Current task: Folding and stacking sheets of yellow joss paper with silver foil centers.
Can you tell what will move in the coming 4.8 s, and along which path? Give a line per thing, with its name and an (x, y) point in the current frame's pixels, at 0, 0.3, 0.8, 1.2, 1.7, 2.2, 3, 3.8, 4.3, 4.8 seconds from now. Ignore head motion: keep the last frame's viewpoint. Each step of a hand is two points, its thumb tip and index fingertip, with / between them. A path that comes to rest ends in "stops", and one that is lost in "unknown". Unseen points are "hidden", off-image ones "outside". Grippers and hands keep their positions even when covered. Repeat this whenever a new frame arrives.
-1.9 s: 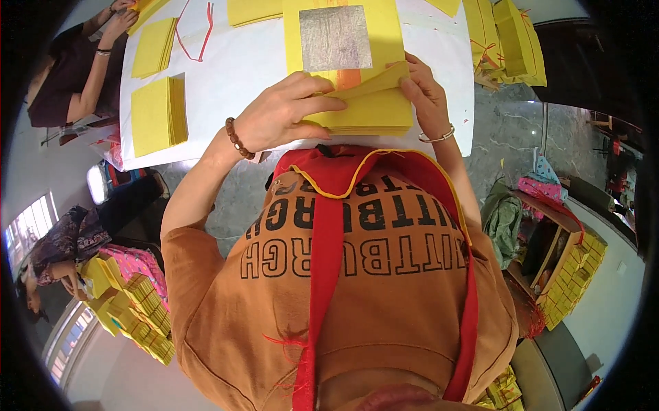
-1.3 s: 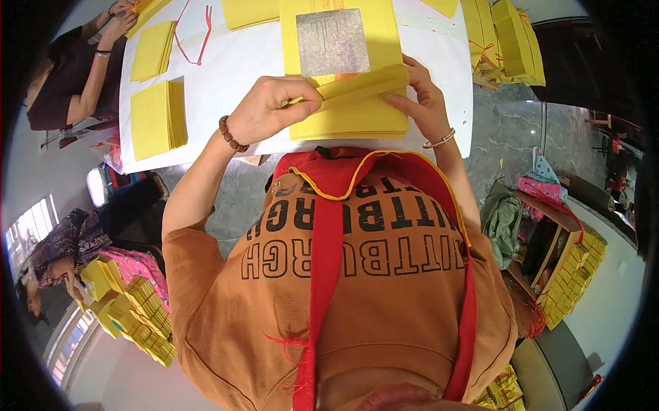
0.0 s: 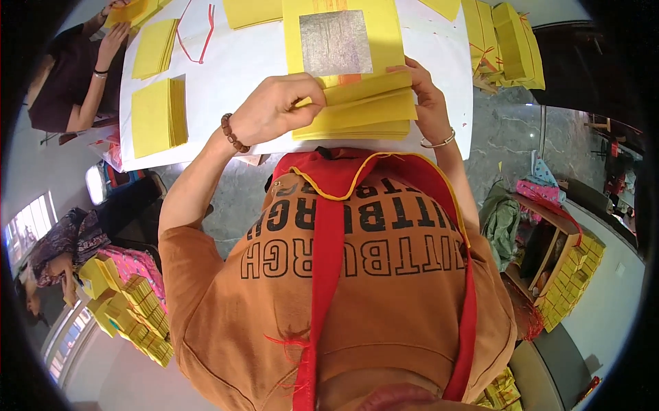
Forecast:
left hand: (314, 110)/(315, 107) (314, 106)/(321, 97) (326, 137)/(341, 106) (322, 140)/(342, 106) (318, 115)/(328, 101) (325, 131)/(344, 105) (323, 136)/(338, 108) (314, 105)/(314, 105) (333, 105)/(331, 99) (328, 104)/(327, 98)
right hand: (390, 100)/(390, 78) (390, 98)/(389, 79) (392, 88)/(388, 74) (394, 88)/(390, 73) (398, 87)/(393, 72) (397, 86)/(391, 74) (400, 83)/(391, 73) (391, 109)/(392, 70) (384, 97)/(386, 74) (396, 106)/(426, 66)

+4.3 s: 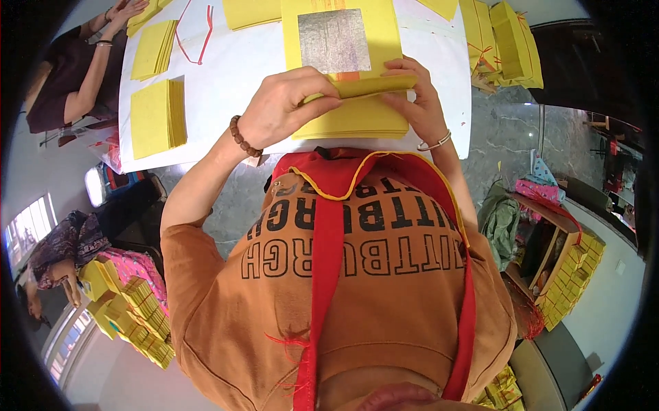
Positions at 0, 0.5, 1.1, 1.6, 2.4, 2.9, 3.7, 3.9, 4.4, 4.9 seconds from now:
batch of yellow joss paper with silver foil: (342, 47) (341, 48) (341, 51) (340, 51) (336, 38) (326, 34) (351, 32) (348, 30) outside (391, 54)
left hand: (332, 105)/(330, 99) (327, 103)/(326, 98) (318, 106)/(334, 100) (337, 121)/(341, 100) (325, 106)/(344, 86) (330, 85)/(327, 47) (297, 39)/(297, 19) (294, 37)/(298, 25) (274, 16)/outside (315, 62)/(331, 44)
right hand: (383, 97)/(385, 74) (395, 106)/(425, 65) (397, 111)/(413, 68) (393, 92)/(408, 58) (390, 80)/(401, 54) (384, 78)/(382, 51) (432, 58)/(426, 33) (448, 41)/(434, 12) (486, 4)/outside (494, 97)/(477, 56)

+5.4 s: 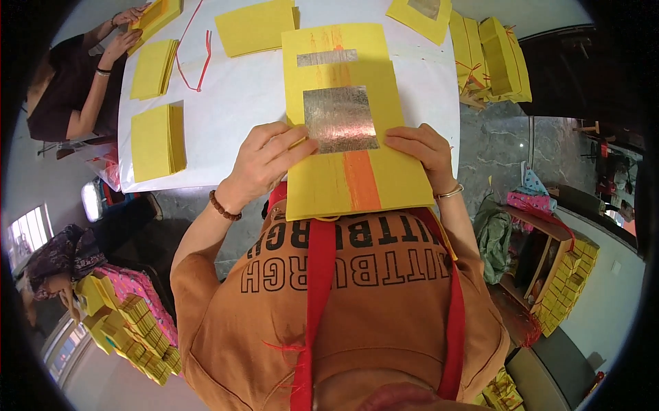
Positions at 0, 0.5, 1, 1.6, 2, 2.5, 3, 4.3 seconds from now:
batch of yellow joss paper with silver foil: (348, 132) (346, 108) (339, 93) (338, 96) (338, 94) (340, 92) (338, 90) (340, 98)
left hand: (299, 155)/(311, 139) (299, 136)/(300, 131) (296, 128)/(302, 129) (295, 126)/(293, 121) (295, 125)/(282, 105) (359, 131)/(369, 93) (359, 138)/(364, 96) (345, 145)/(355, 98)
right hand: (394, 155)/(388, 141) (388, 138)/(389, 117) (383, 133)/(384, 105) (383, 128)/(382, 106) (383, 130)/(383, 108) (384, 127)/(383, 107) (384, 119)/(386, 97) (374, 169)/(372, 133)

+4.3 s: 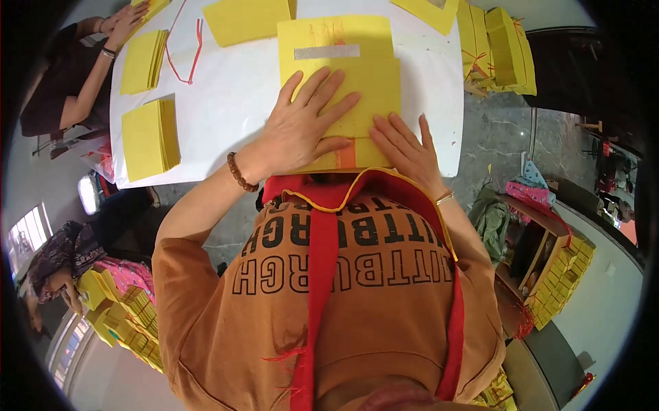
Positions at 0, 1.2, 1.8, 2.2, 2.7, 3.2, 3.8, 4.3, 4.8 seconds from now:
batch of yellow joss paper with silver foil: (341, 100) (265, 19) (269, 19) (265, 17) (254, 19) stops
batch of yellow joss paper with silver foil: (336, 39) (336, 39) (336, 39) (336, 39) (336, 39) (336, 93) (340, 91) (339, 89) (338, 83)
left hand: (345, 144)/(357, 95) (268, 30)/(285, 11) (279, 43)/(286, 15) (283, 31)/(284, 9) (274, 20)/(276, 6) (309, 161)/(322, 138) (309, 142)/(306, 140) (308, 138)/(304, 137) (302, 123)/(303, 128)
right hand: (374, 168)/(373, 131) (370, 79)/(359, 64) (370, 55)/(363, 42) (399, 90)/(394, 73) (380, 119)/(378, 109) (382, 110)/(371, 109) (408, 101)/(375, 113) (407, 101)/(376, 113) (380, 117)/(370, 105)

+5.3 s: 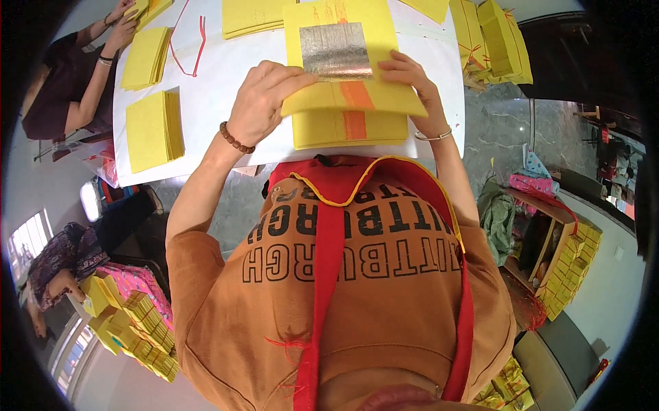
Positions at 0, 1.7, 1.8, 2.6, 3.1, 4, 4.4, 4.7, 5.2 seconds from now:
batch of yellow joss paper with silver foil: (344, 60) (344, 79) (344, 79) (346, 69) (344, 75) (341, 74) (344, 73) (339, 68) outside
left hand: (300, 98)/(314, 76) (302, 84)/(305, 82) (302, 83)/(305, 81) (294, 83)/(290, 50) (362, 110)/(369, 70) (344, 112)/(336, 57) (345, 118)/(348, 67) (347, 101)/(358, 69) (244, 9)/outside
right hand: (386, 93)/(380, 77) (384, 94)/(388, 75) (384, 95)/(388, 77) (384, 91)/(387, 74) (383, 94)/(386, 76) (330, 112)/(336, 70) (365, 97)/(382, 57) (373, 103)/(389, 51) (368, 133)/(376, 72)

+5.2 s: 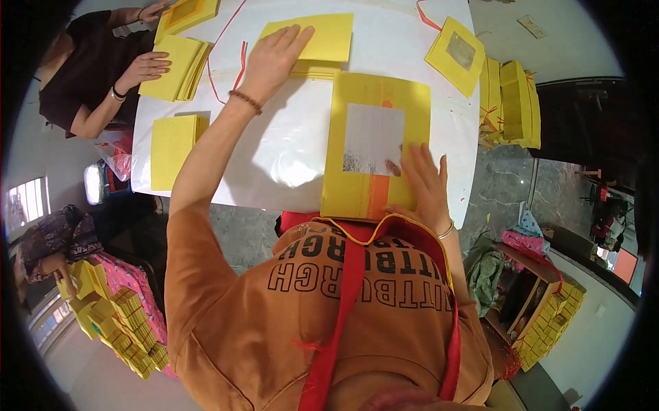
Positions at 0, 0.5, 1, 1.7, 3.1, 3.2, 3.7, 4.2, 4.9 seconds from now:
batch of yellow joss paper with silver foil: (307, 39) (308, 52) (306, 52) (309, 80) stops
left hand: (291, 52)/(309, 28) (292, 70)/(322, 50) (291, 72)/(320, 46) (339, 211)/(360, 183) (344, 187)/(342, 188) (344, 187)/(342, 189) (342, 184)/(341, 187) (340, 184)/(339, 188) (333, 177)/(355, 155)
right hand: (385, 207)/(405, 156) (388, 208)/(395, 166) (393, 200)/(399, 162) (400, 178)/(396, 163) (431, 169)/(398, 170) (431, 170)/(398, 171) (440, 175)/(399, 170) (437, 176)/(401, 170) (404, 181)/(402, 168)

